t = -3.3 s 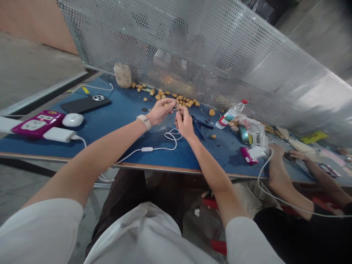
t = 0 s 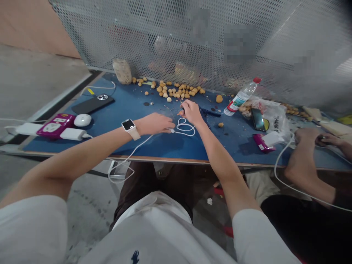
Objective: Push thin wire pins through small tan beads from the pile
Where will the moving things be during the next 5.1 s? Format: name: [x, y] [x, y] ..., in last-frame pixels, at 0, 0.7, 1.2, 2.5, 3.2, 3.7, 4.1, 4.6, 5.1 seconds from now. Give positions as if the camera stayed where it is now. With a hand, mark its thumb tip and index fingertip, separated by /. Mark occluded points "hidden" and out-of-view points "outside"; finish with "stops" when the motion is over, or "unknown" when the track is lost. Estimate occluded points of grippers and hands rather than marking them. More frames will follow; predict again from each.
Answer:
small tan bead: [181, 113] [168, 124] hidden [166, 110] stops
thin wire pin: [182, 105] [180, 105] [177, 108] [170, 109] stops
left hand: [169, 131]/[167, 132] [173, 131]/[173, 124] unknown
right hand: [179, 100]/[181, 109] [176, 107]/[176, 107] [172, 108]/[171, 100] [168, 112]/[168, 113] [167, 115]/[170, 116] [167, 115]/[171, 119] stops

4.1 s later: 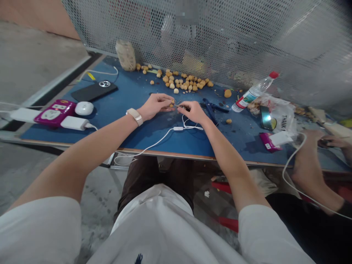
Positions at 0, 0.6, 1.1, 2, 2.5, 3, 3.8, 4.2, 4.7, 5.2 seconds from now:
left hand: [178, 101]/[173, 101] [178, 102]/[173, 102] [177, 103]/[172, 103] [175, 102]/[172, 103] [177, 102]/[172, 104] [177, 103]/[172, 104] [177, 102]/[172, 103] [171, 101]/[172, 100] stops

